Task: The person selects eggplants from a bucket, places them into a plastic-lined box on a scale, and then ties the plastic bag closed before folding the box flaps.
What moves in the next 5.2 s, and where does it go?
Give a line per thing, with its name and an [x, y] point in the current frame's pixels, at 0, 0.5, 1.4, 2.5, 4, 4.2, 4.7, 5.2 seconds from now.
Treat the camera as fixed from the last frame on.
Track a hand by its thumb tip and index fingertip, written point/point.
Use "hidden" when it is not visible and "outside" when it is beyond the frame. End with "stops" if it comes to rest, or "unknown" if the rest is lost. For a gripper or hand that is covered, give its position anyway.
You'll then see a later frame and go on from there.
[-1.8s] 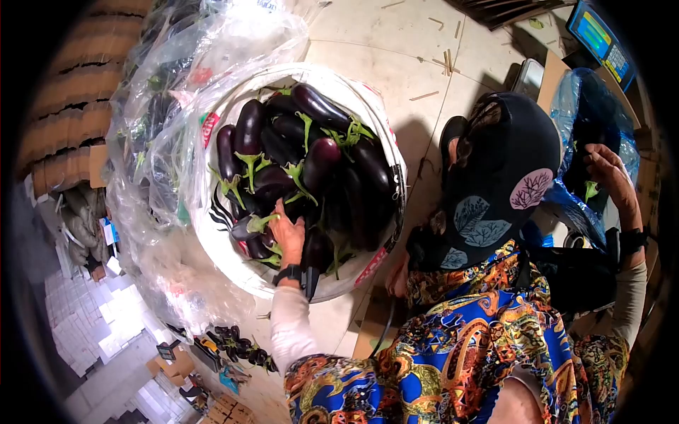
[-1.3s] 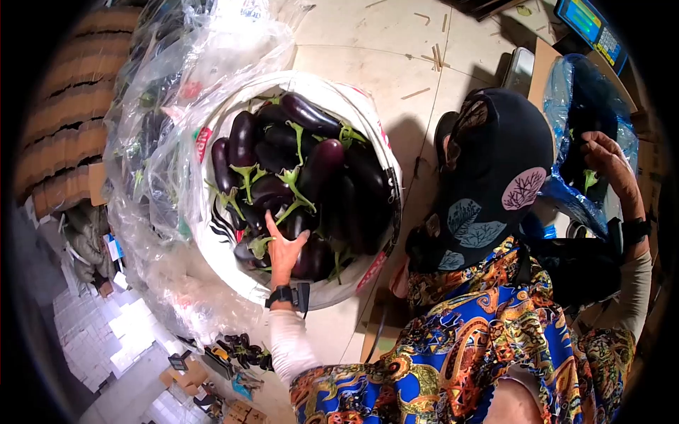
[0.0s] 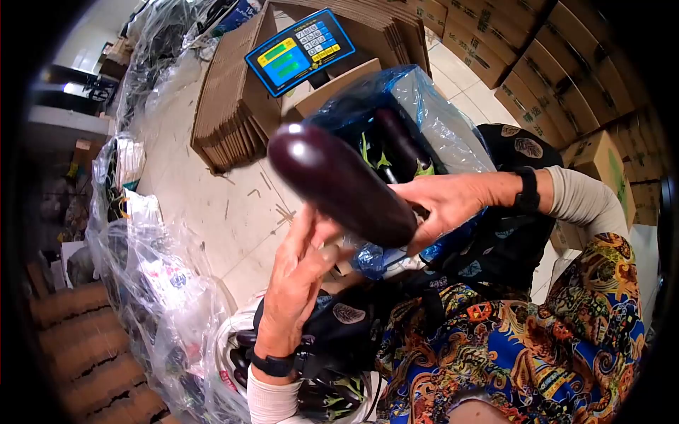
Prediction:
large purple eggplant: [342, 185] [352, 173] [375, 170] [366, 160] [384, 171] stops
blue plastic liner bag: [403, 159] [403, 159] [403, 159] [403, 159] [398, 186] [399, 185] stops
left hand: [325, 234]/[333, 195] [357, 168]/[355, 164] [398, 193]/[358, 148] [371, 214]/[368, 174] [322, 160]/[302, 142] [326, 159]/[306, 146] [330, 154]/[311, 144] [331, 151]/[319, 147]
right hand: [414, 251]/[375, 214] [423, 224]/[407, 206] [422, 188]/[425, 184] [415, 163]/[401, 142] [357, 149]/[363, 140] [354, 156]/[358, 146] [346, 160]/[357, 149] [350, 161]/[355, 152]

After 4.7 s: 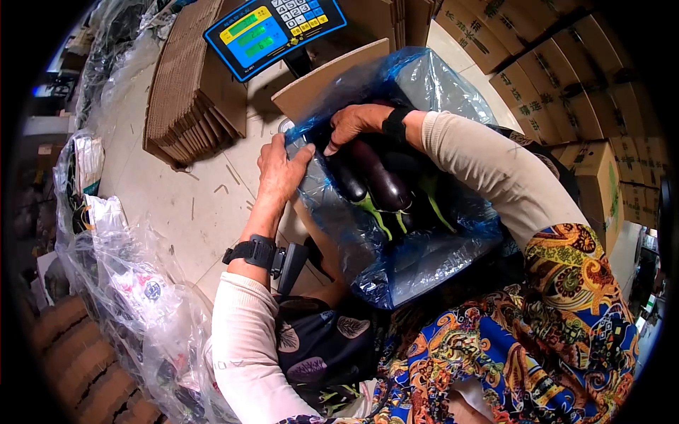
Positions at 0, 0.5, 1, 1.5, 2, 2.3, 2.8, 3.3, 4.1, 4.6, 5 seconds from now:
large purple eggplant: [378, 175] [378, 175] [378, 175] [378, 175] [378, 175] [390, 203] [391, 205] [418, 139] [386, 192] stops
left hand: [310, 149]/[286, 136] [311, 147]/[295, 139] [310, 146]/[295, 140] [294, 146]/[267, 122] [304, 161]/[287, 139] [321, 164]/[309, 140] [347, 202]/[360, 178] [351, 194]/[362, 177] [375, 151]/[345, 132] [369, 153]/[342, 124] [383, 165]/[354, 129]
right hand: [328, 155]/[338, 140] [333, 156]/[336, 143] [323, 152]/[338, 138] [362, 192]/[354, 156] [365, 191]/[349, 149] [401, 209]/[367, 180] [397, 214]/[374, 178] [458, 77]/[421, 71] [418, 233]/[419, 199] [419, 220]/[413, 196] [423, 222]/[406, 203]

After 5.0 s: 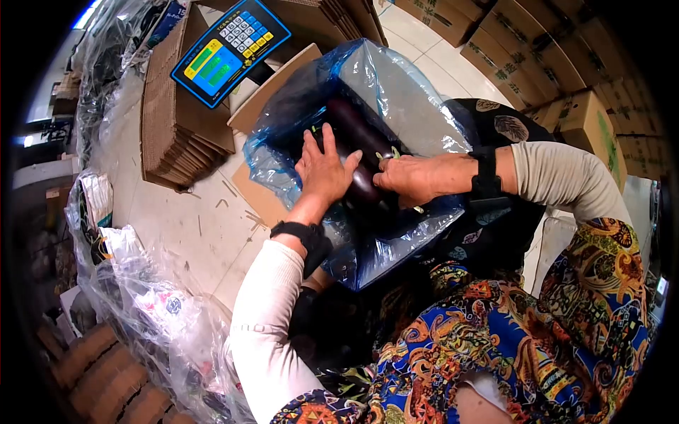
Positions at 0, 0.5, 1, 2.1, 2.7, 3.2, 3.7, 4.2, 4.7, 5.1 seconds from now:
blue plastic liner bag: [359, 161] [359, 161] [356, 163] [374, 176] [377, 168] [380, 162] [390, 172] [387, 181] [378, 193] [376, 194]
left hand: [358, 153]/[324, 124] [365, 158]/[334, 130] [253, 156]/[242, 144] [289, 189]/[290, 185] [298, 192]/[271, 175] [299, 195]/[298, 186] [332, 202]/[331, 195] [343, 202]/[351, 196] [361, 200]/[363, 200] [322, 232]/[302, 214]
right hand: [405, 204]/[386, 187] [398, 198]/[382, 185] [371, 106]/[370, 86] [380, 96]/[368, 93] [372, 52]/[374, 21] [373, 29]/[374, 28] [354, 49]/[353, 36] [386, 123]/[392, 113] [361, 165]/[345, 155] [428, 143]/[425, 115]

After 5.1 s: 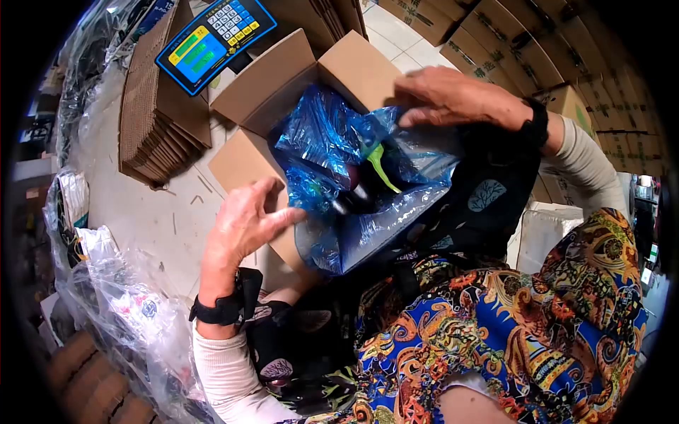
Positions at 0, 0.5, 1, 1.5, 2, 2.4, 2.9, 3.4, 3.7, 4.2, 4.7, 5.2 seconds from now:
blue plastic liner bag: [355, 175] [360, 177] [354, 175] [348, 177] [342, 162] [330, 148] [333, 156] [342, 160] [341, 153] [326, 152] [332, 150] [337, 154]
left hand: [300, 215]/[280, 198] [295, 167]/[295, 159] [321, 227]/[334, 215] [310, 226]/[329, 173] [305, 178]/[300, 169] [355, 193]/[367, 173] [305, 152]/[294, 141] [322, 106]/[323, 103] [327, 165]/[311, 125] [261, 119]/[260, 125] [261, 123]/[268, 114] [336, 146]/[341, 152]
right hand: [406, 126]/[403, 101] [428, 146]/[408, 137] [410, 178]/[414, 183] [413, 196]/[431, 181] [411, 172]/[399, 129] [386, 202]/[375, 198] [383, 181]/[373, 166] [333, 121]/[344, 125] [344, 117]/[350, 122] [345, 118]/[340, 112] [331, 106]/[321, 108] [311, 97]/[304, 93]

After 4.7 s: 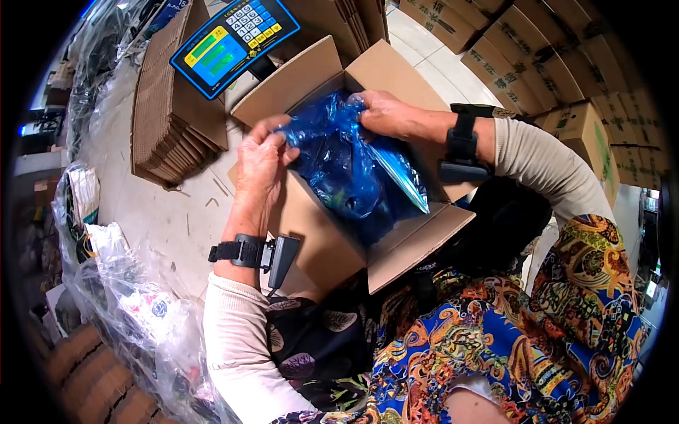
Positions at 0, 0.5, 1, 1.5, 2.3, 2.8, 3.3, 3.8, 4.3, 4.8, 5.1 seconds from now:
blue plastic liner bag: [355, 164] [360, 168] [346, 171] [354, 171] [350, 148] [352, 145] [355, 148] [356, 166] stops
left hand: [285, 134]/[292, 125] [361, 162]/[365, 167] [398, 158]/[397, 133] [342, 216]/[341, 190] [386, 215]/[393, 194] [367, 173]/[376, 163] [365, 170]/[371, 160] [312, 177]/[320, 162] [370, 177]/[374, 172] [337, 163]/[343, 143] [344, 159]/[352, 138]
right hand: [355, 119]/[345, 120] [334, 108]/[326, 103] [334, 161]/[313, 157] [338, 153]/[324, 158] [343, 186]/[334, 183] [355, 209]/[351, 208] [379, 214]/[375, 211] [371, 152]/[365, 148] [351, 157]/[342, 164] [366, 169]/[355, 170] [377, 191]/[372, 180]

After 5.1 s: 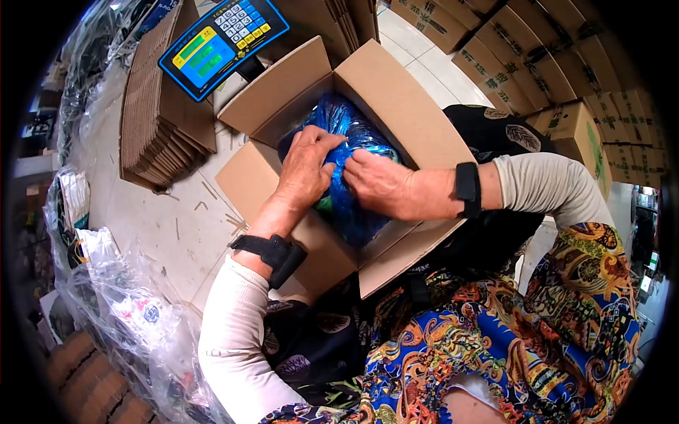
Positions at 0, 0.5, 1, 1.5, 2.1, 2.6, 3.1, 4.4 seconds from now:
blue plastic liner bag: [342, 167] [343, 169] [344, 169] [343, 174] [345, 172] [352, 182] [357, 186] [357, 186]
left hand: [334, 161]/[342, 139] [337, 155]/[337, 142] [314, 155]/[312, 142] [316, 162]/[313, 158] [254, 118]/[247, 77] [297, 155]/[295, 133] [307, 169]/[306, 142] [347, 207]/[307, 143]
right hand: [369, 193]/[363, 182] [375, 198]/[361, 185] [339, 160]/[329, 152] [336, 151]/[332, 142] [324, 155]/[313, 150] [333, 180]/[328, 171] [406, 225]/[377, 191] [406, 108]/[406, 108]

